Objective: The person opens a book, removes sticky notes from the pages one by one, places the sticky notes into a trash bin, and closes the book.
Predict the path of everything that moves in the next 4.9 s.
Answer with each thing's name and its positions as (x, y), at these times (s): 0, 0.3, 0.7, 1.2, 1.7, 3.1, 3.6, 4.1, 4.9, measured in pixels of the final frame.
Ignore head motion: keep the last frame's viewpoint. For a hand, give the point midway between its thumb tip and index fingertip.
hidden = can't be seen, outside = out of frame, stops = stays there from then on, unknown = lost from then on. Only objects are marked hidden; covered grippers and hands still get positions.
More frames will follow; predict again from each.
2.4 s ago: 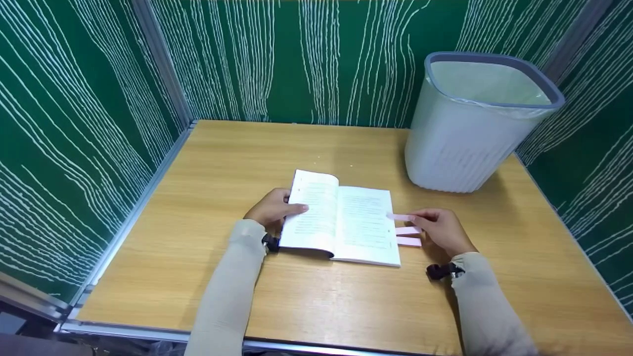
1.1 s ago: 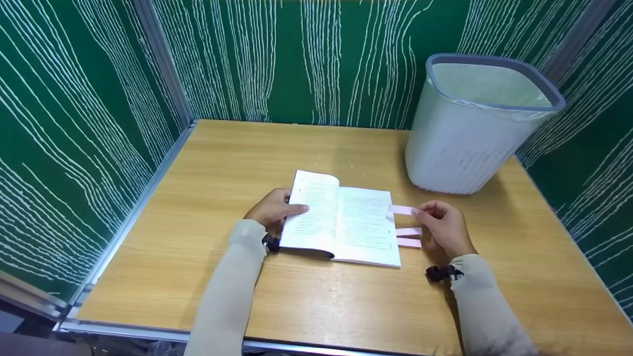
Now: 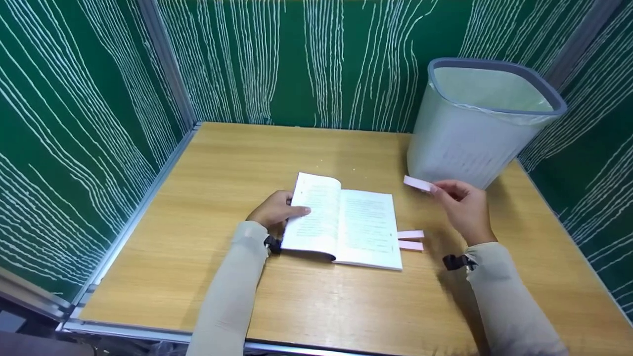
pink sticky note strip: (418, 184) (424, 173) (432, 160) (441, 141) (454, 128) (485, 95) (493, 92) hidden hidden
right hand: (445, 184) (452, 173) (461, 160) (470, 143) (483, 130) (513, 95) (519, 92) (521, 92) (506, 110)

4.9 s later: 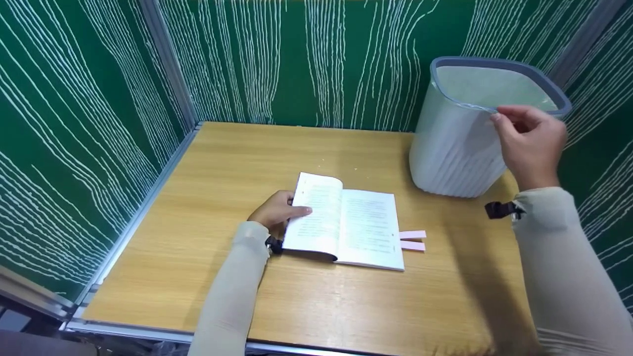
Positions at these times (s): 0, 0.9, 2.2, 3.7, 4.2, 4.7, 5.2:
left hand: (324, 205) (324, 205) (324, 205) (324, 205) (322, 204) (316, 189) (322, 205)
right hand: (509, 109) (460, 161) (419, 223) (398, 220) (353, 227) (339, 233) (351, 233)

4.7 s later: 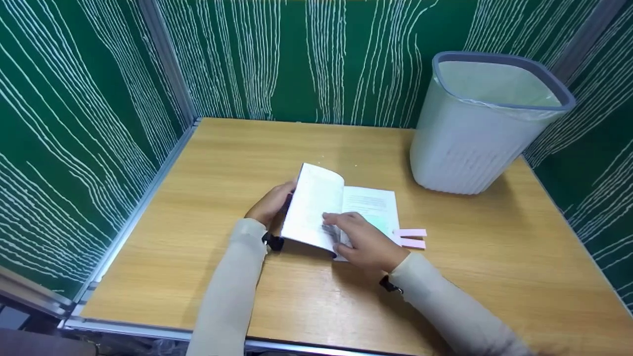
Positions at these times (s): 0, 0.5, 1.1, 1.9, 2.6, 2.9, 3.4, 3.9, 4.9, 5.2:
green square sticky note: (377, 224) (377, 224) (377, 224) (370, 223) (373, 214) (376, 211) (380, 208) (386, 202) (403, 175) (412, 166)
left hand: (316, 186) (323, 202) stops
right hand: (340, 230) (352, 231) (374, 229) (394, 221) (398, 214) (401, 212) (405, 208) (409, 203) (427, 177) (433, 166)

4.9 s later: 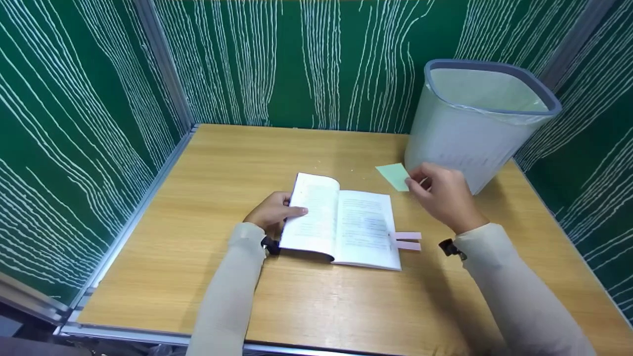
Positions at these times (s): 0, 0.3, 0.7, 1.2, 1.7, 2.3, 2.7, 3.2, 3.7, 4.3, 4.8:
green square sticky note: (394, 177) (402, 168) (412, 152) (422, 137) (437, 122) (452, 105) (468, 90) (484, 81) (495, 78) (504, 76) (508, 78)
right hand: (420, 180) (425, 169) (435, 153) (449, 135) (466, 120) (480, 106) (491, 92) (504, 83) (514, 82) (522, 79) (527, 80)

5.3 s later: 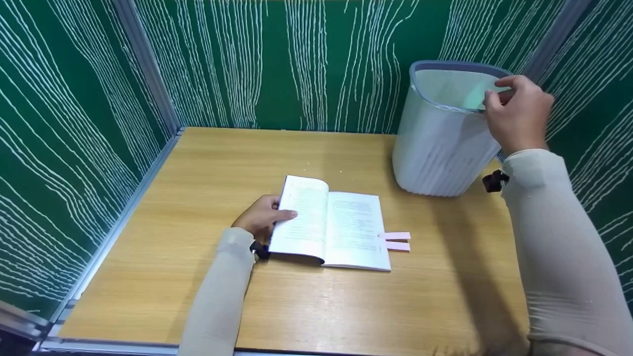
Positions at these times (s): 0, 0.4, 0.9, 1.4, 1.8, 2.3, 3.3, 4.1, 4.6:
right hand: (504, 81) (499, 84) (475, 114) (442, 153) (430, 181) (415, 207) (401, 235) (404, 234) (405, 231)

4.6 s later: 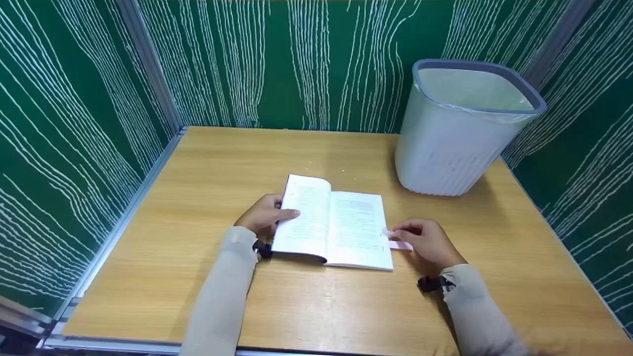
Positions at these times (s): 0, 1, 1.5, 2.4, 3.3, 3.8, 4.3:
pink sticky note strip: (393, 234) (395, 233) (397, 230) (396, 223) (406, 213) (416, 199) (422, 187)
right hand: (407, 230) (411, 228) (412, 221) (412, 216) (423, 205) (432, 192) (438, 180)

